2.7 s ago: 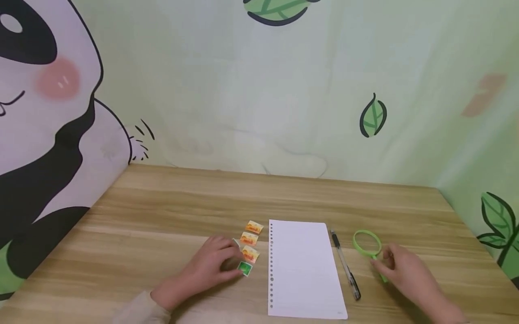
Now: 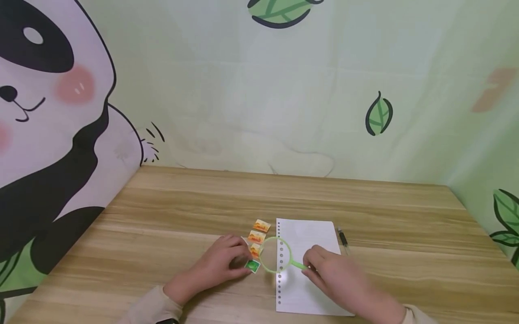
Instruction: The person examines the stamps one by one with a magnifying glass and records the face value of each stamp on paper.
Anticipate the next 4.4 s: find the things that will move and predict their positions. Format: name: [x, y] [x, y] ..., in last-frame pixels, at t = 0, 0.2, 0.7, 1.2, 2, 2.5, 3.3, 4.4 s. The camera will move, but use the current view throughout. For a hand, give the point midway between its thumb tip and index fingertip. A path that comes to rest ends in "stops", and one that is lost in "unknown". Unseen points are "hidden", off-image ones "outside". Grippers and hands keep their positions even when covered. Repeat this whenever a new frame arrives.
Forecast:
green magnifying glass: [288, 261] [279, 268] [271, 274] [276, 271] [335, 230] [362, 229] [381, 242] [378, 237]
left hand: [250, 258] [248, 257] [248, 257] [248, 257] [259, 252] [272, 248] [280, 255] unknown
right hand: [299, 261] [292, 266] [286, 271] [289, 269] [337, 240] [361, 242] [378, 252] [371, 241]

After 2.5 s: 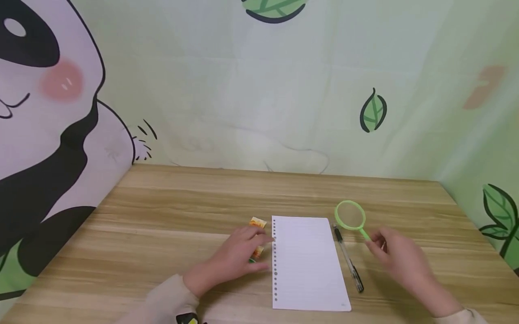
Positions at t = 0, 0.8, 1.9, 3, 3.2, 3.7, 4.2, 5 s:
green magnifying glass: [358, 226] [376, 238] [373, 236] stops
black and clear pen: [348, 258] [348, 258] [348, 258] [348, 258] [348, 258] [345, 250] [342, 242] [343, 233]
right hand: [356, 238] [372, 247] [365, 237] [330, 237] [328, 238] [330, 237] [333, 229] [331, 228]

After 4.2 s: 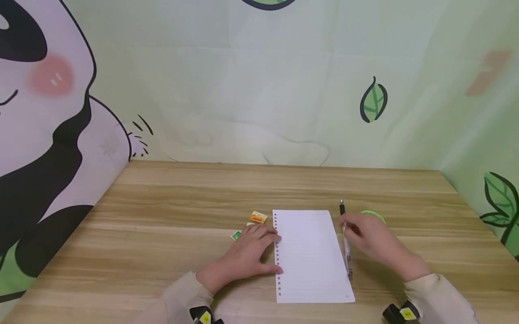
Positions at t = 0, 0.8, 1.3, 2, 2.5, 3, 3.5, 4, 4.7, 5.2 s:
black and clear pen: [345, 239] [341, 229] [355, 221] [344, 211] [330, 210] [321, 218] [320, 225] [319, 229] stops
right hand: [334, 222] [332, 221] [328, 213] [316, 208] [300, 207] [289, 212] [284, 219] [283, 222] stops

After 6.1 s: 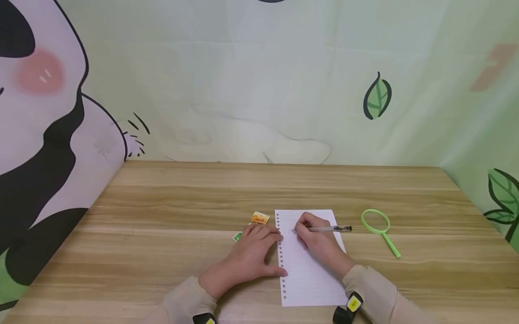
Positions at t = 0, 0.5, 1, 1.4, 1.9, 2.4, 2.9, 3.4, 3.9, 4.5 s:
black and clear pen: [323, 229] [322, 229] [325, 226] [324, 227] [325, 226] [324, 227] [325, 224] [325, 226] [329, 223] [337, 217]
right hand: [290, 223] [290, 223] [293, 222] [292, 222] [295, 223] [293, 223] [295, 222] [294, 223] [294, 217] [302, 212]

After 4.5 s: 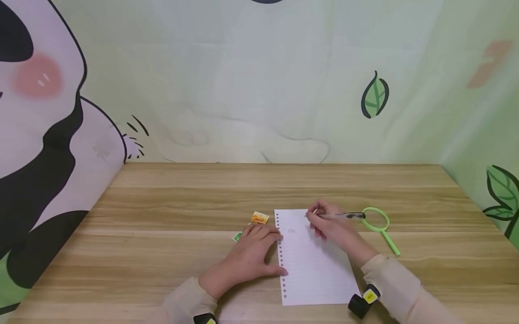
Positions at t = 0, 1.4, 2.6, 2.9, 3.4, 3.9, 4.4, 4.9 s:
black and clear pen: [336, 216] [347, 236] [373, 255] [375, 266] [381, 282] [386, 287] [373, 284] [373, 284]
left hand: [280, 247] [279, 247] [281, 250] [281, 249] [273, 239] [258, 235] [257, 239] [257, 240]
right hand: [301, 211] [333, 208] [340, 200] [340, 209] [340, 222] [338, 226] [347, 220] [371, 218]

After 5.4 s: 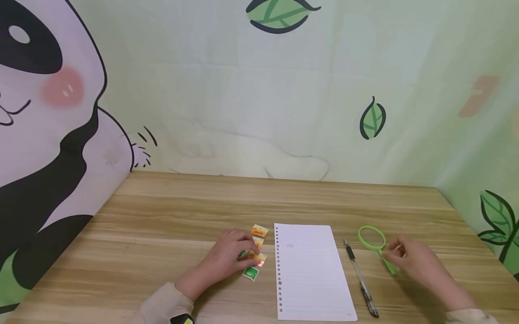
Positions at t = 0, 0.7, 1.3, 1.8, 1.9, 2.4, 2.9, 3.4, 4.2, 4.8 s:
green magnifying glass: [378, 248] [376, 246] [380, 241] [370, 229] [365, 229] [332, 233] [300, 247] [283, 261] [280, 265] [295, 257]
right hand: [372, 245] [372, 254] [375, 249] [368, 239] [363, 239] [335, 240] [308, 249] [293, 258] [289, 261] [299, 253]

